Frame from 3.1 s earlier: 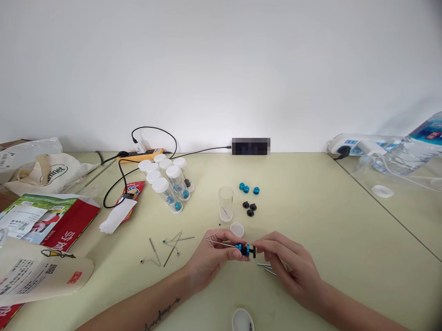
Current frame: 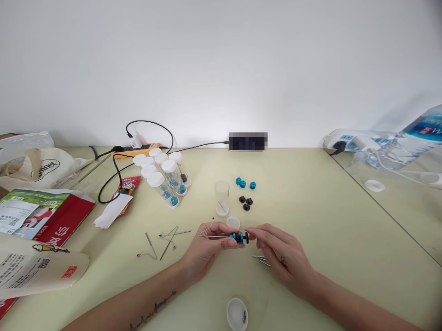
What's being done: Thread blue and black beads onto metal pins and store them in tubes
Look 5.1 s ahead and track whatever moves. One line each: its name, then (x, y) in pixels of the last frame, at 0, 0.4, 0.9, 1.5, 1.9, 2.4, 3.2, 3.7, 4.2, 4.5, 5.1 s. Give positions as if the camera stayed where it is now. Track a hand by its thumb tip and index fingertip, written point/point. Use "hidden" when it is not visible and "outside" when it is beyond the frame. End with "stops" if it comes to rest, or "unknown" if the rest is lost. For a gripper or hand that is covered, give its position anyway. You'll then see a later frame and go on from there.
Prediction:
metal pin assembly with blue and black beads: (239, 237) (240, 239) (240, 239) (240, 238) (240, 242) (238, 237) (237, 238) (239, 241) (245, 254) (244, 252) (239, 267)
left hand: (238, 242)/(237, 234) (239, 243)/(237, 234) (239, 244)/(238, 234) (238, 245)/(238, 234) (239, 247)/(238, 236) (237, 242)/(236, 233) (237, 242)/(236, 233) (239, 247)/(239, 237) (245, 264)/(240, 257) (243, 255)/(247, 250) (230, 247)/(246, 252)
right hand: (264, 243)/(245, 232) (263, 244)/(244, 233) (263, 244)/(245, 233) (262, 243)/(246, 235) (257, 245)/(245, 240) (259, 245)/(249, 244) (267, 251)/(246, 244) (258, 254)/(246, 246) (253, 262)/(251, 264) (255, 261)/(254, 263) (267, 248)/(259, 263)

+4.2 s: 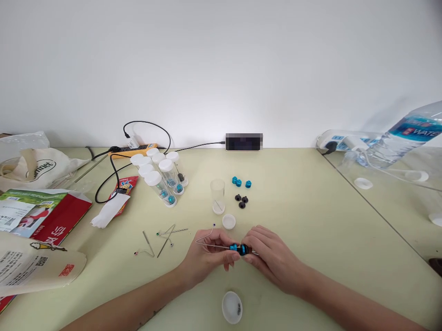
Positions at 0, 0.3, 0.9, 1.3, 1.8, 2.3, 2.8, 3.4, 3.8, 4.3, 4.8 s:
metal pin assembly with blue and black beads: (239, 248) (238, 246) (232, 258) (258, 223) (281, 208) (230, 207) (222, 212) (219, 221) (217, 214) (211, 210) (216, 216)
clear tube with white base: (218, 197) (218, 197) (218, 197) (217, 195) (229, 213) (219, 205) (219, 205) (222, 212) (221, 209) (215, 204) (222, 212)
left hand: (239, 258)/(235, 252) (237, 248)/(241, 244) (225, 241)/(240, 246) (222, 211)/(213, 194) (228, 228)/(228, 212) (210, 219)/(213, 205) (206, 216)/(205, 199) (210, 222)/(209, 202) (210, 221)/(208, 198) (206, 215)/(202, 194) (211, 221)/(208, 198)
right hand: (247, 255)/(245, 258) (248, 255)/(248, 257) (257, 239)/(250, 253) (309, 196)/(293, 205) (340, 184)/(325, 185) (272, 200)/(257, 200) (261, 206)/(250, 210) (259, 216)/(253, 227) (267, 220)/(241, 209) (261, 218)/(238, 201) (258, 227)/(236, 217)

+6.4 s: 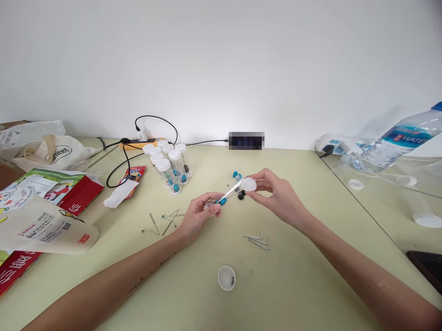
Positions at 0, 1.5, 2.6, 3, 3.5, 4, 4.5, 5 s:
metal pin assembly with blue and black beads: (223, 200) (231, 214) (201, 190) (192, 183) (188, 183) (187, 182) stops
clear tube with white base: (227, 195) (235, 209) (191, 177) (190, 178) (189, 179) (190, 182) (185, 180) (180, 177)
white tube cap: (249, 185) (245, 192) (186, 162) (186, 163) hidden hidden hidden (177, 162)
clear tube with white base: (345, 165) (345, 165) (345, 165) (345, 165) (345, 165) (349, 164) (346, 162) (244, 197)
left hand: (221, 205)/(225, 196) (230, 217)/(236, 206) (195, 178)/(192, 160) (192, 175)/(190, 166) (186, 172)/(189, 158) (189, 175)/(190, 159) (195, 179)/(199, 163) (234, 220)/(233, 197)
right hand: (248, 192)/(251, 184) (251, 195)/(236, 185) (346, 178)/(351, 175) unknown

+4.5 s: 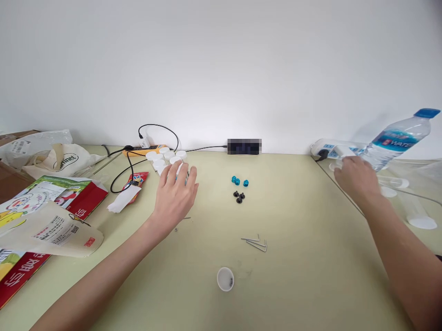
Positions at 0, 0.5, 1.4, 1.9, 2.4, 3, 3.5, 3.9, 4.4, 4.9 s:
clear tube with white base: (336, 166) (240, 199) (204, 188) stops
white tube cap: (387, 192) (387, 192) (387, 192) (387, 192) (387, 192) (320, 197) (273, 200) (240, 202) (218, 218) (212, 208)
white lid holding small metal parts: (225, 279) (225, 279) (225, 279) (225, 279) (230, 271) (235, 261) (234, 266) (234, 268) (231, 261) (231, 259)
left hand: (195, 184)/(198, 169) (231, 222)/(231, 200) (210, 200)/(196, 181) (231, 329)/(242, 281) (232, 286)/(232, 279) (239, 279)/(242, 260) (239, 291)/(238, 263) (239, 293)/(232, 267) (234, 273)/(235, 259) (233, 233)/(225, 225)
right hand: (336, 160)/(339, 158) (247, 197)/(247, 178) (260, 198)/(258, 201) (302, 175)/(301, 173) (343, 181)/(362, 181) (364, 189)/(383, 185) (331, 179)/(339, 177) (241, 195)/(237, 202) (253, 186)/(248, 184) (251, 187)/(247, 187)

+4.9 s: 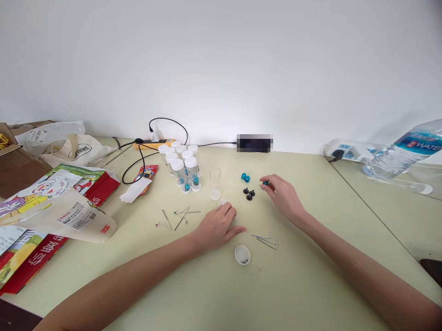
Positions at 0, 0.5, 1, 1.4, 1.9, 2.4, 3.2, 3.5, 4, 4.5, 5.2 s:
white lid holding small metal parts: (242, 255) (242, 255) (242, 254) (241, 243) (240, 239) stops
blue bead: (266, 183) (242, 216) stops
L-shaped metal pin: (261, 236) (261, 236) (255, 235) (250, 234) (246, 244) (245, 243) (245, 244) (244, 247) (244, 248) (245, 241) (252, 228)
left hand: (245, 229)/(235, 221) (230, 217)/(238, 214) (248, 264)/(247, 245) (244, 252)/(247, 242) (242, 249)/(249, 240) (243, 251)/(247, 238) (243, 251)/(247, 238) (242, 250)/(245, 238) (244, 251)/(244, 238) (245, 252)/(240, 236) (241, 220)/(243, 212)
right hand: (263, 184)/(258, 184) (264, 218)/(260, 222) (283, 237)/(280, 246) (260, 234)/(255, 240) (262, 241)/(252, 245) (259, 244)/(253, 248) (259, 246)/(253, 249) (257, 249)/(253, 252) (256, 249)/(253, 252) (260, 241)/(252, 248) (261, 226)/(257, 227)

